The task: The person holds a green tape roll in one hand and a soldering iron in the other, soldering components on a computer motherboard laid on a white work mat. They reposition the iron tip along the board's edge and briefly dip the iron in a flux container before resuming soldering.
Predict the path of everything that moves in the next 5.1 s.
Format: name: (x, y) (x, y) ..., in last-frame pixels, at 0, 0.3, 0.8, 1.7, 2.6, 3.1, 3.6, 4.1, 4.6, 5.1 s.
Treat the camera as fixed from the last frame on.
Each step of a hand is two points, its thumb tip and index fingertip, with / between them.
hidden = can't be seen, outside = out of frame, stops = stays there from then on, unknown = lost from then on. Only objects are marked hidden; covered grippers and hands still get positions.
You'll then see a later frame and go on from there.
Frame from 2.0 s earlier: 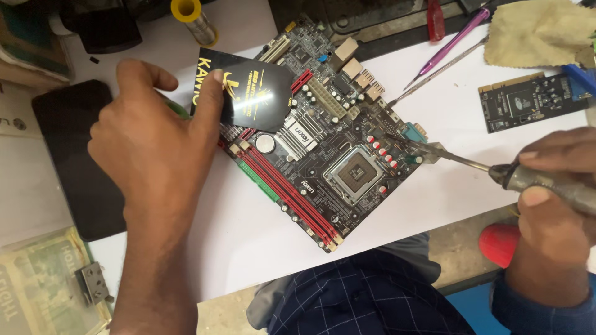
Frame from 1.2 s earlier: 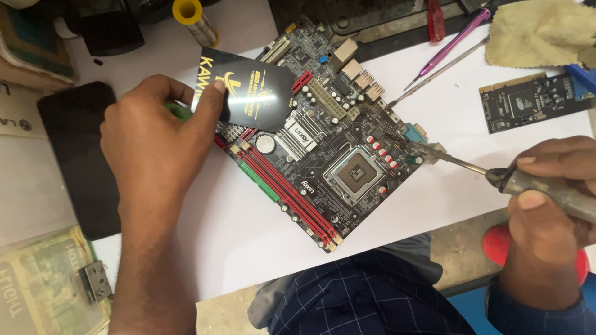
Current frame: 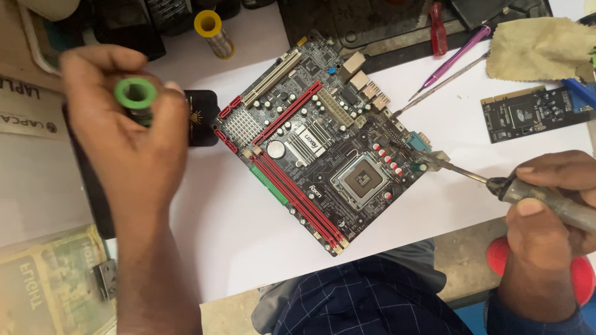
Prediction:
green solder wire spool: (136, 98) (184, 103) (207, 106) (220, 106) hidden hidden hidden (290, 126) (270, 166) (250, 168)
soldering iron: (512, 191) (512, 191) (512, 193) (550, 161) (479, 158) (531, 115) (522, 177) (530, 188) (483, 214) (473, 223)
computer motherboard: (325, 150) (325, 150) (325, 150) (325, 150) (326, 158) (331, 129) (308, 115) (313, 118) (304, 125) (304, 125)
left hand: (165, 96)/(136, 79) (202, 105)/(188, 86) (221, 105)/(216, 87) (236, 98)/(240, 89) (337, 167)/(301, 143) (346, 139)/(302, 132) (317, 117)/(277, 111) (329, 127)/(289, 118) (297, 143)/(287, 158) (278, 143)/(266, 157)
right hand: (521, 200)/(530, 190) (521, 200)/(531, 191) (521, 199)/(532, 194) (534, 194)/(546, 165) (427, 189)/(464, 155) (475, 143)/(517, 120) (531, 192)/(539, 169) (526, 209)/(538, 192) (493, 229)/(488, 211) (486, 236)/(481, 218)

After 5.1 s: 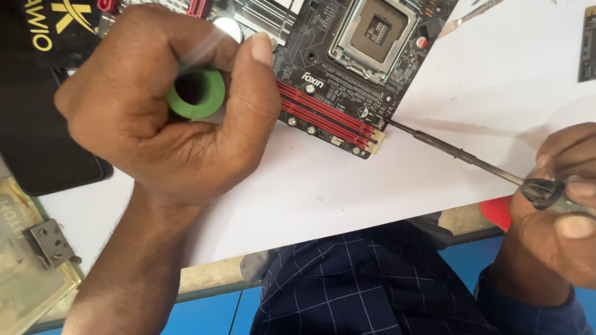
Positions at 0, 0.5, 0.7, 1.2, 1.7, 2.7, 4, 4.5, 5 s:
green solder wire spool: (196, 93) (186, 86) (181, 89) (202, 111) (224, 124) outside outside outside outside
soldering iron: (549, 195) (546, 194) (549, 194) (543, 198) (539, 198) outside outside outside outside
computer motherboard: (303, 33) (303, 33) (303, 33) (303, 33) (303, 33) (303, 33) (303, 33) (303, 33) (313, 27)
left hand: (252, 41)/(228, 71) (248, 29)/(221, 63) (246, 29)/(220, 68) (264, 61)/(239, 94) (284, 83)/(259, 107) outside unknown
right hand: (567, 214)/(568, 189) (560, 207)/(571, 190) (573, 214)/(580, 193) (562, 220)/(568, 200) (560, 219)/(566, 197) outside outside outside outside

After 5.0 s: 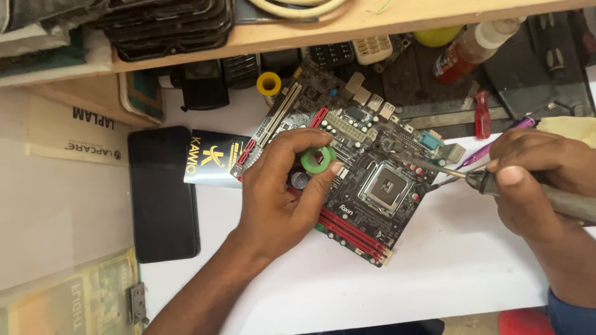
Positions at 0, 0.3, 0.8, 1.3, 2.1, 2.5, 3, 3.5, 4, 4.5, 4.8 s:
soldering iron: (488, 182) (479, 181) (477, 183) (476, 185) (475, 189) (472, 189) (467, 192) (463, 193) stops
right hand: (502, 170)/(512, 176) (493, 169)/(502, 171) (487, 166)/(496, 172) (486, 171)/(498, 177) (478, 178)/(491, 179) (477, 180)/(493, 182) (473, 181)/(489, 186) (466, 185)/(483, 187) stops

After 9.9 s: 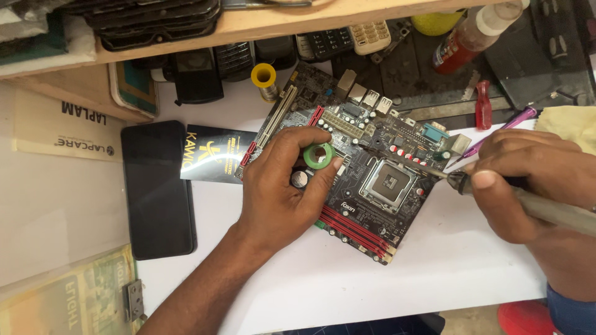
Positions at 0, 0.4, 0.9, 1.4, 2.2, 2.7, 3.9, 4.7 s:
soldering iron: (466, 183) (506, 167) (500, 166) (496, 166) (493, 170) (493, 169) (506, 165) (506, 166)
right hand: (473, 174)/(491, 177) (528, 152)/(533, 170) (515, 147)/(526, 155) (510, 146)/(522, 154) (506, 150)/(519, 159) (506, 149)/(518, 159) (524, 145)/(536, 158) (522, 150)/(535, 163)

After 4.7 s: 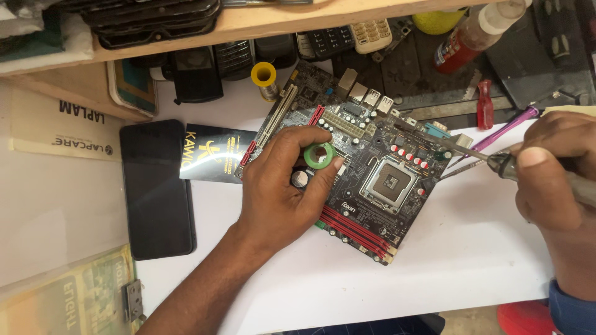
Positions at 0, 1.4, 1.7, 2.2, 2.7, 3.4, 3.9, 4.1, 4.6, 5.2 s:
green solder wire spool: (319, 154) (320, 155) (318, 156) (319, 156) (319, 155) (318, 155) (311, 148) (312, 138) (329, 147) (336, 153)
soldering iron: (508, 167) (509, 167) (508, 167) (506, 169) (509, 169) (528, 155) (492, 206) (502, 181) (511, 138) (511, 137)
left hand: (336, 161)/(326, 139) (337, 162)/(327, 140) (336, 162)/(327, 142) (336, 162)/(327, 140) (336, 162)/(327, 142) (336, 162)/(326, 142) (329, 159)/(319, 131) (324, 156)/(319, 119) (336, 165)/(329, 130) (340, 172)/(336, 133)
right hand: (525, 151)/(538, 164) (525, 147)/(539, 159) (524, 153)/(534, 162) (521, 151)/(532, 159) (524, 152)/(535, 162) (526, 152)/(527, 150) (519, 203)/(506, 192) (550, 172)/(516, 168) (576, 106)/(524, 148) (572, 100)/(522, 146)

